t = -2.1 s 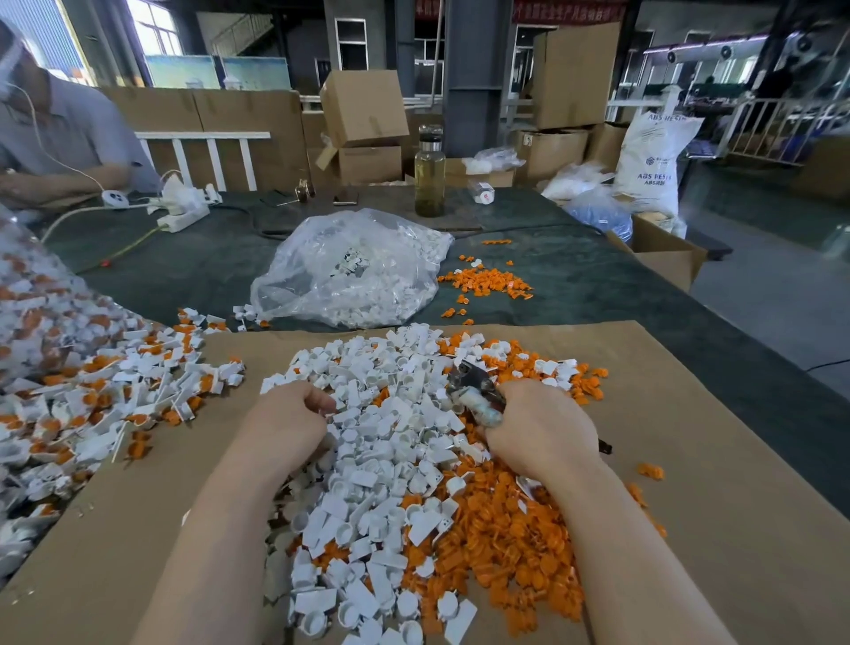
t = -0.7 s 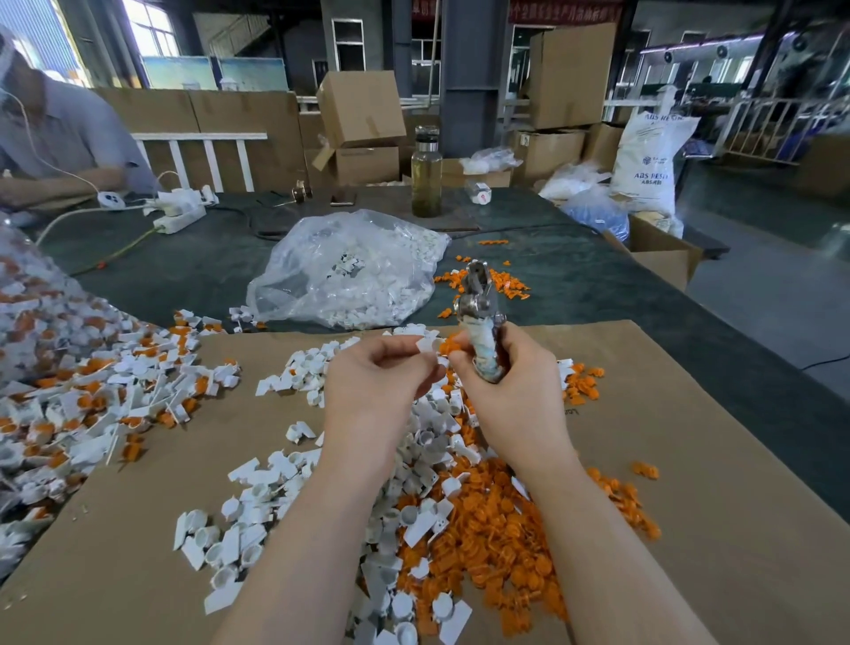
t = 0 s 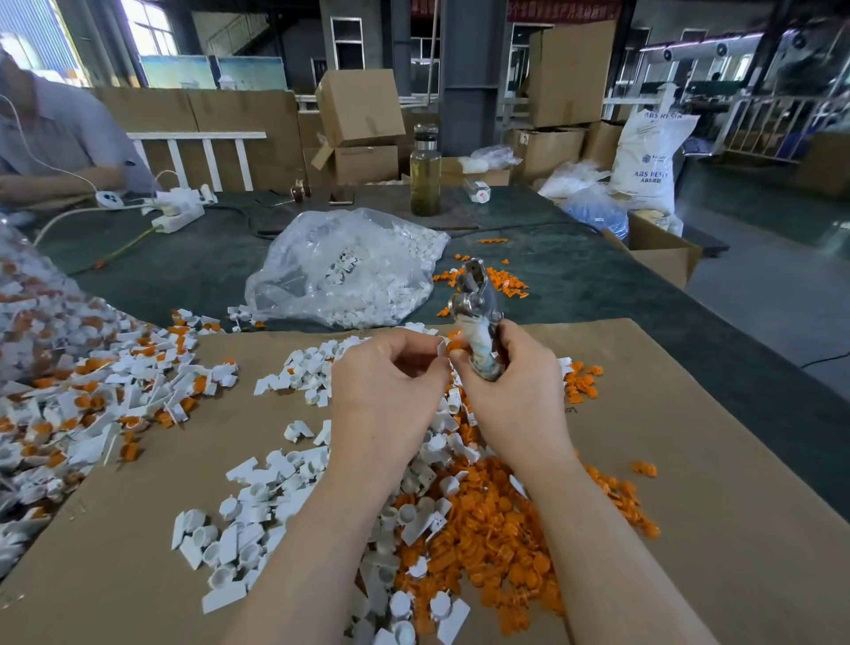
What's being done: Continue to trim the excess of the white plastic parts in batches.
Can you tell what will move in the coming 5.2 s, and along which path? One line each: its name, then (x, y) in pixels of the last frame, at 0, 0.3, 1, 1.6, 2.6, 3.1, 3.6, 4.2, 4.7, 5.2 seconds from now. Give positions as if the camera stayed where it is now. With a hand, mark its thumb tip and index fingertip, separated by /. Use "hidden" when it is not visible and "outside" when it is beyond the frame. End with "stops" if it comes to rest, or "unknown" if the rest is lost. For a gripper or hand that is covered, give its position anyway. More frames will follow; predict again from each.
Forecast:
metal pliers with taped red handle: (479, 338) (470, 340) (461, 374) (454, 377) (479, 370) (462, 404) (462, 403) (499, 339) (489, 335) (487, 336)
white plastic part: (441, 346) (437, 347) (403, 333) (399, 334) hidden hidden hidden hidden hidden hidden
orange plastic cap: (454, 343) (447, 347) (416, 332) (412, 333) hidden hidden hidden hidden hidden hidden
white plastic part: hidden hidden hidden hidden hidden hidden hidden (411, 343) (429, 344) (446, 344)
left hand: (449, 347)/(457, 350) (447, 348)/(444, 346) (411, 336)/(411, 333) (409, 339)/(407, 334) unknown
right hand: (452, 348)/(464, 345) (452, 357)/(448, 337) (429, 403)/(437, 393) (443, 399)/(439, 402) (471, 382)/(486, 393) (474, 420)/(477, 416) (464, 417)/(473, 415) (463, 355)/(458, 344) (454, 348)/(462, 341) (458, 346)/(469, 344)

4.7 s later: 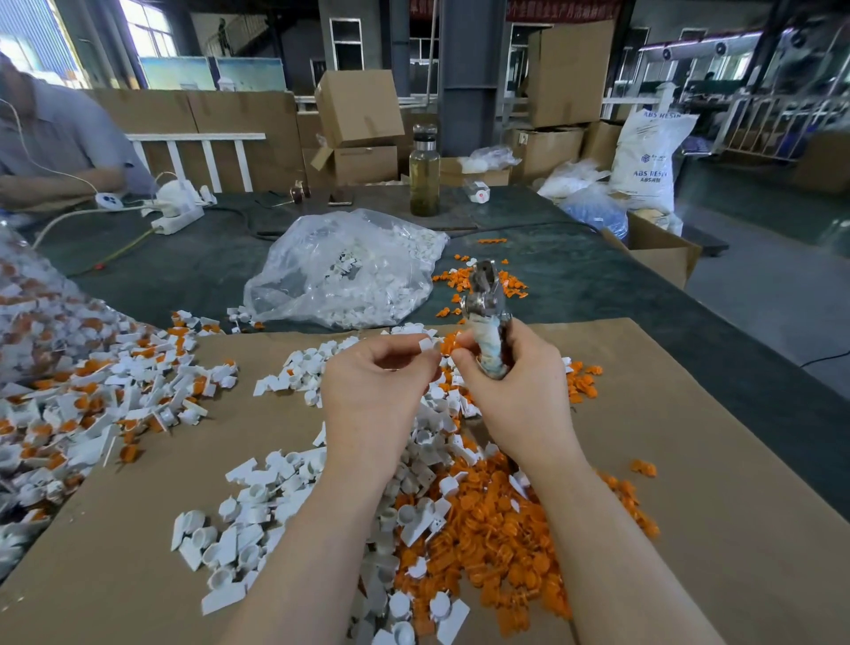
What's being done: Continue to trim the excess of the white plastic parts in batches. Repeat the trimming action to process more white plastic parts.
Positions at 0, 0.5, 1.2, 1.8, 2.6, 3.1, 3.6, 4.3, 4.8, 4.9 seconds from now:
metal pliers with taped red handle: (487, 335) (486, 337) (468, 342) (461, 372) (457, 377) (466, 372) (479, 382) (464, 407) (489, 355) (491, 349)
white plastic part: (428, 344) (445, 345) (431, 351) (404, 332) (351, 328) hidden hidden hidden hidden hidden
orange plastic cap: (449, 343) (458, 341) (440, 351) (419, 332) (340, 325) hidden hidden hidden hidden hidden
left hand: (436, 347)/(432, 338) (455, 345)/(463, 340) (439, 348)/(435, 344) (413, 336)/(413, 329) (349, 333)/(345, 331) unknown
right hand: (453, 348)/(460, 341) (456, 346)/(468, 344) (453, 363)/(449, 350) (434, 408)/(438, 390) (445, 399)/(457, 399) (454, 390)/(471, 395) (471, 394)/(489, 406) (471, 423)/(475, 414) (459, 372)/(465, 367) (458, 365)/(465, 362)

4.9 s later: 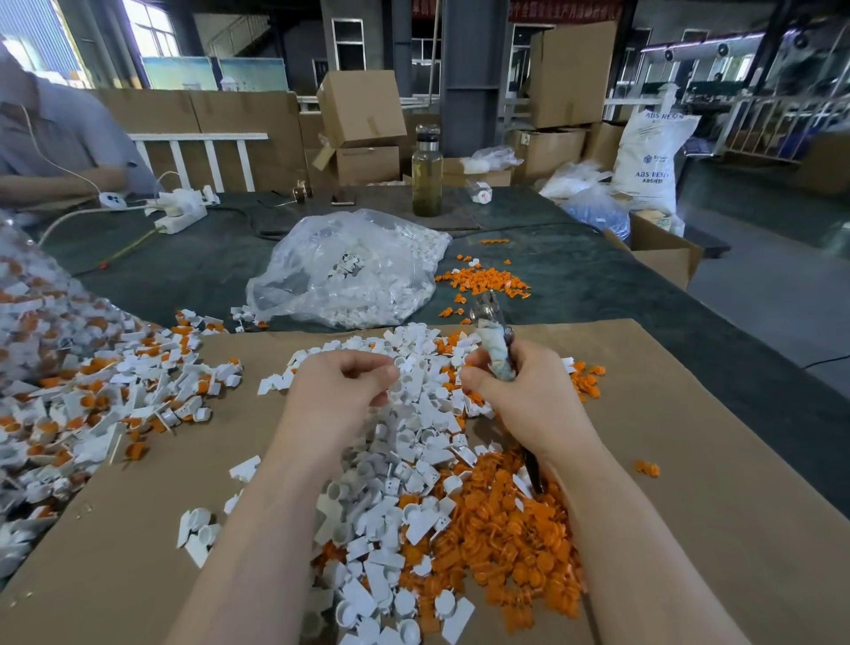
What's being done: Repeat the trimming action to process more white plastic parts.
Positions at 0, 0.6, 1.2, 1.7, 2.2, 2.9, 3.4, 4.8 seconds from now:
metal pliers with taped red handle: (495, 348) (496, 338) (496, 337) (491, 335) (479, 339) (465, 369) (461, 374) (469, 373)
white plastic part: (394, 371) (431, 354) (448, 351) (452, 355) (439, 351) (409, 332) (407, 332) hidden
orange plastic cap: hidden (454, 353) (458, 352) (460, 354) (450, 347) (424, 332) (420, 330) hidden
left hand: (394, 363)/(396, 360) (434, 363)/(428, 358) (451, 350)/(455, 348) (458, 354)/(462, 351) (453, 351)/(449, 354) (417, 336)/(418, 332) (416, 337)/(414, 334) (321, 326)/(320, 329)
right hand: (463, 365)/(469, 361) (453, 356)/(464, 349) (457, 354)/(484, 347) (457, 354)/(480, 341) (467, 367)/(467, 353) (443, 407)/(450, 391) (455, 404)/(441, 398) (460, 393)/(471, 393)

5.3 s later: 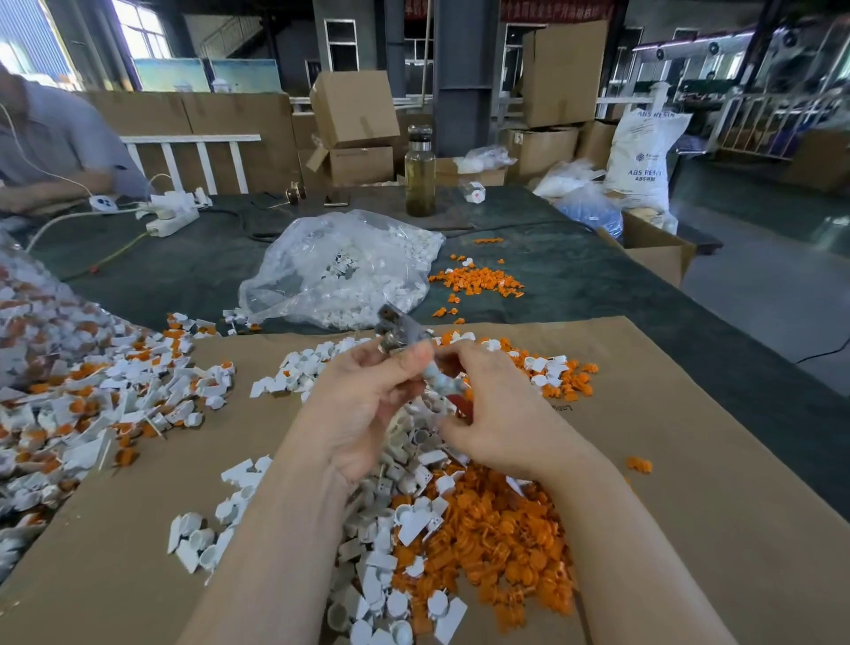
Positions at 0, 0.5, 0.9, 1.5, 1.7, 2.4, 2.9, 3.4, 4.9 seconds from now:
metal pliers with taped red handle: (436, 372) (481, 329) (506, 361) (467, 367) (469, 354) (471, 324) (482, 304) (487, 297) (462, 322)
white plastic part: hidden hidden hidden hidden hidden hidden (402, 363) (417, 345) (397, 336)
orange plastic cap: hidden hidden hidden hidden hidden hidden hidden (446, 342) (412, 335)
left hand: (434, 355)/(432, 347) (368, 352)/(364, 342) (333, 402)/(307, 407) (373, 411)/(380, 398) (377, 415)/(384, 387) (389, 422)/(414, 400) (406, 369)/(419, 357) (427, 348)/(418, 347) (404, 334)/(402, 339)
right hand: (429, 413)/(431, 362) (491, 358)/(499, 367) (536, 408)/(534, 404) (474, 398)/(487, 402) (461, 385)/(478, 398) (460, 367)/(460, 373) (455, 351)/(455, 352) (451, 340)/(453, 336) (450, 382)/(445, 374)

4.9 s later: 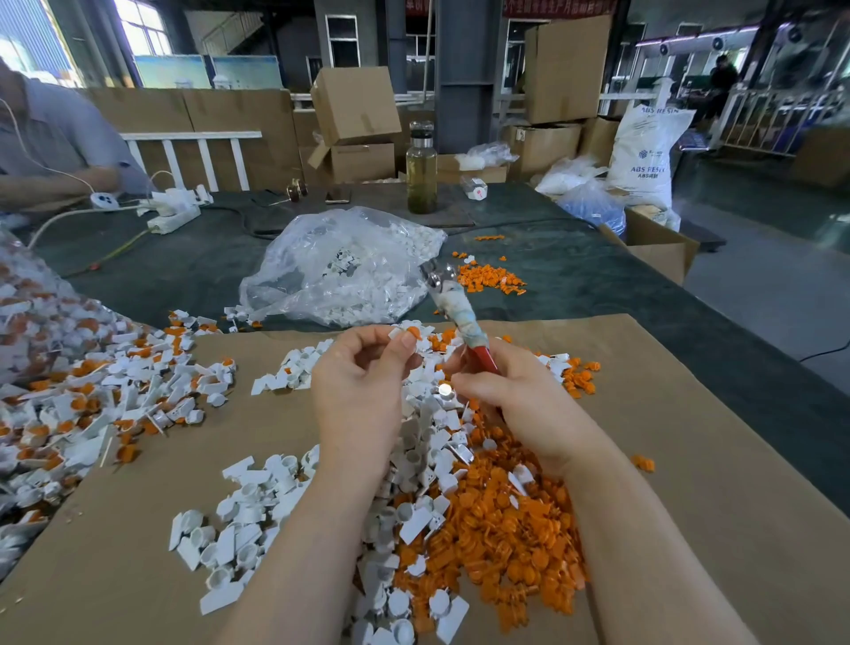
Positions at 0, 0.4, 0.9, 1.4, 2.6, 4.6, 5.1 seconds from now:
metal pliers with taped red handle: (464, 319) (448, 360) (439, 365) (450, 321) (442, 357) (483, 365) (472, 379)
white plastic part: (398, 334) (375, 326) (369, 325) (397, 339) (369, 327) hidden hidden
orange plastic cap: (413, 332) (389, 324) (384, 322) (409, 338) (383, 324) hidden hidden
left hand: (405, 332)/(403, 337) (383, 326)/(383, 326) (375, 326)/(377, 327) (401, 335)/(399, 339) (375, 327)/(377, 328) unknown
right hand: (452, 380)/(447, 372) (445, 421)/(443, 396) (447, 418)/(446, 412) (442, 373)/(444, 379) (435, 414)/(438, 397) (505, 392)/(508, 394) (486, 399)/(497, 391)

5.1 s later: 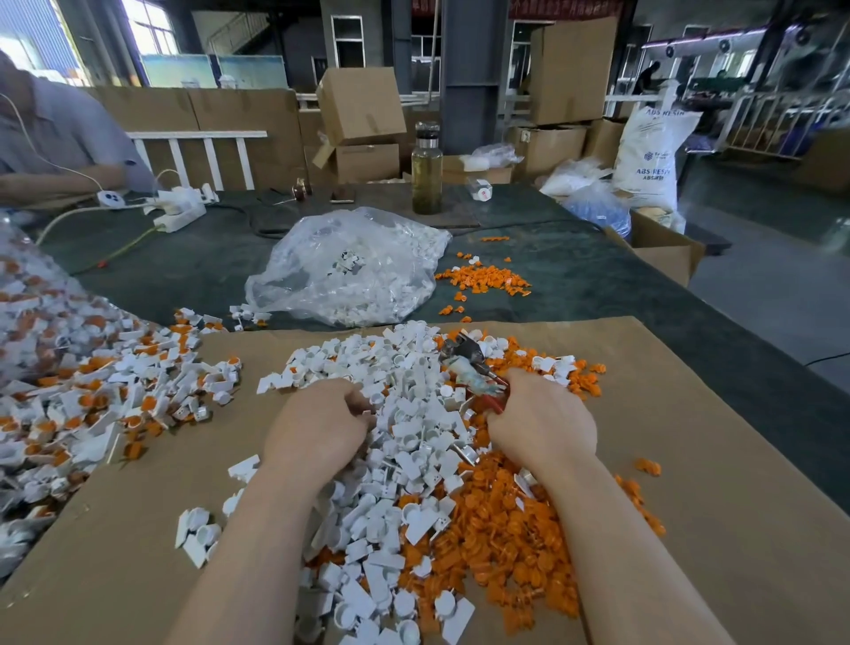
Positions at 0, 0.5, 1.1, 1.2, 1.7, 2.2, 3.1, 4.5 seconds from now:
metal pliers with taped red handle: (478, 380) (479, 378) (481, 334) (480, 321) (455, 329) (457, 324) (470, 319) (455, 330)
white plastic part: hidden (377, 384) (404, 365) (415, 366) (428, 358) (421, 355) (430, 344) (401, 341)
orange plastic cap: hidden hidden hidden hidden (444, 362) (440, 360) (445, 341) (414, 340)
left hand: (362, 410)/(368, 411) (378, 387)/(382, 368) (404, 352)/(400, 362) (415, 352)/(413, 363) (431, 357)/(418, 358) (427, 350)/(414, 356) (438, 351)/(433, 348) (410, 340)/(403, 342)
right hand: (492, 400)/(502, 392) (498, 401)/(506, 400) (481, 372)/(472, 361) (468, 372)/(459, 355) (438, 366)/(443, 373) (437, 360)/(446, 365) (445, 341)/(457, 351) (445, 388)/(439, 376)

